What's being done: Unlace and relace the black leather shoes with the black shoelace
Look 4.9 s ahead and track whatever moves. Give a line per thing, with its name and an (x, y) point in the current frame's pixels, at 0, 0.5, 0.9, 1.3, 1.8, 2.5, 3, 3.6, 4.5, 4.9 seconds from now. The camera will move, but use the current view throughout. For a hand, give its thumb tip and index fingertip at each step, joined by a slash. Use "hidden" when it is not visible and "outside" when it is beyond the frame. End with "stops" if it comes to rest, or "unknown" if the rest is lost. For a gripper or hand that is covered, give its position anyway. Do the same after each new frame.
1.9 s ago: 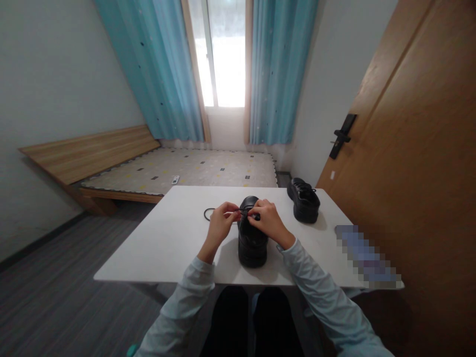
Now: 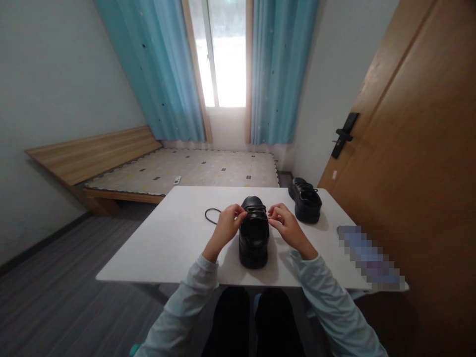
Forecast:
black shoelace: (254, 212) (251, 212) (250, 211) (248, 210) (244, 208) (257, 204) (258, 203) (259, 200) (263, 207) (264, 208)
left hand: (246, 213)/(245, 216) (228, 210)/(230, 211) (222, 217)/(225, 213) (220, 214)/(222, 215) (237, 194)/(238, 195) (260, 195)/(262, 194) (262, 196)/(263, 194) (254, 192)/(256, 191) (258, 205)/(260, 204) (260, 208)/(263, 207)
right hand: (270, 220)/(275, 224) (269, 225)/(273, 228) (265, 225)/(271, 227) (270, 210)/(271, 211) (265, 196)/(261, 194) (263, 195)/(262, 194) (263, 196)/(265, 199) (272, 198)/(273, 200) (266, 209)/(272, 210) (265, 209)/(272, 213)

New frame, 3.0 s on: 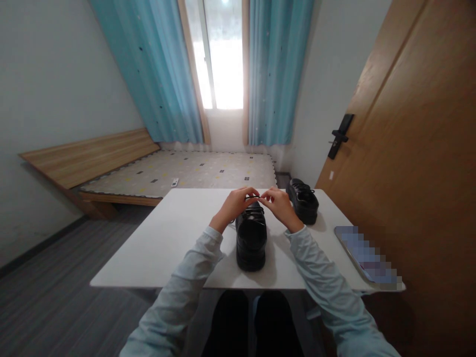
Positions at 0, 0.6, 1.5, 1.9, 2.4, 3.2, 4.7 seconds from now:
left hand: (258, 199)/(258, 196) (250, 194)/(252, 193) (255, 207)/(256, 206) (257, 211)/(259, 209) (259, 209)/(260, 211) (251, 200)/(249, 202) (228, 194)/(227, 196)
right hand: (259, 198)/(261, 201) (268, 200)/(269, 202) (262, 211)/(268, 212) (261, 211)/(268, 215) (261, 212)/(271, 216) (265, 206)/(268, 207) (267, 206)/(269, 207)

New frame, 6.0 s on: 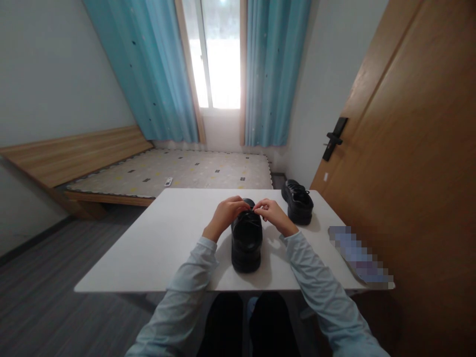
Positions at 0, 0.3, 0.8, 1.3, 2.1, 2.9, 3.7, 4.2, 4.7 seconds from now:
black shoelace: (251, 213) (251, 213) (252, 214) (251, 212) (252, 212) (253, 214) (243, 209) (241, 211) (242, 214)
left hand: (246, 209)/(249, 210) (249, 210)/(251, 210) (253, 211)/(246, 211) (249, 209)/(251, 210) (248, 209)/(253, 209) (251, 211)/(254, 215) (231, 189)/(228, 188) (231, 205)/(232, 206) (236, 215)/(236, 215)
right hand: (254, 210)/(253, 212) (255, 209)/(253, 210) (253, 208)/(252, 209) (253, 207)/(252, 209) (255, 208)/(251, 211) (256, 209)/(253, 212) (248, 212)/(247, 212) (246, 224)/(253, 223) (248, 230)/(252, 230)

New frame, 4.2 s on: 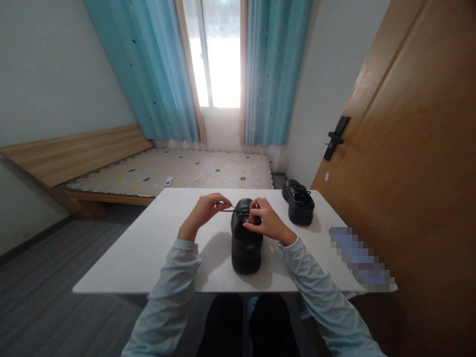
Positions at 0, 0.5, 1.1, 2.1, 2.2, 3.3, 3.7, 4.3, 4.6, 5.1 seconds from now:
black shoelace: (240, 211) (241, 215) (239, 218) (239, 218) (240, 218) (243, 216) (248, 213) (251, 208) stops
left hand: (230, 206)/(231, 207) (235, 215)/(235, 215) (235, 217)/(235, 217) (236, 216)/(236, 217) (234, 218)/(235, 218) (240, 213)/(237, 213) (240, 210)/(238, 212) (242, 210)/(242, 208) (242, 209)/(245, 210) (246, 214)/(245, 212)
right hand: (245, 225)/(253, 224) (247, 231)/(251, 232) (244, 226)/(249, 226) (244, 213)/(244, 215) (244, 214)/(244, 215) (248, 214)/(247, 217) (256, 205)/(257, 206) (267, 193)/(270, 197) (269, 191)/(271, 194) (279, 186)/(279, 191)

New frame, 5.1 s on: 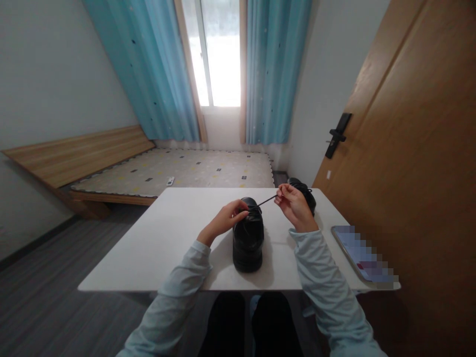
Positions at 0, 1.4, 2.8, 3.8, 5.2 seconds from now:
left hand: (248, 212)/(247, 210) (251, 219)/(254, 217) (257, 218)/(256, 216) (247, 208)/(245, 211) (243, 205)/(239, 209)
right hand: (281, 184)/(281, 189) (268, 216)/(269, 216) (263, 216)/(262, 211) (256, 213)/(255, 215) (257, 202)/(260, 205)

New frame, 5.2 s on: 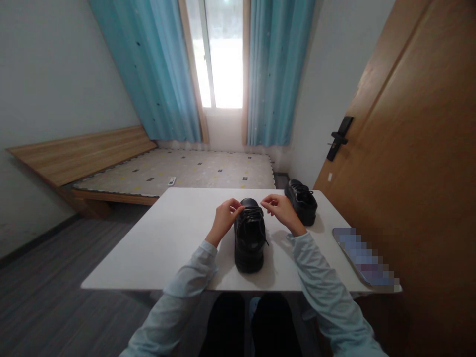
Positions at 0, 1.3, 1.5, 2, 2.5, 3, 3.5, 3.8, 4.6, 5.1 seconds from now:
right hand: (259, 203)/(262, 206) (260, 211)/(265, 213) (259, 211)/(263, 210) (255, 209)/(261, 211) (262, 207)/(267, 210) (261, 213)/(261, 213) (259, 212)/(263, 213) (264, 214)/(266, 214) (263, 212)/(263, 211) (255, 211)/(258, 213)

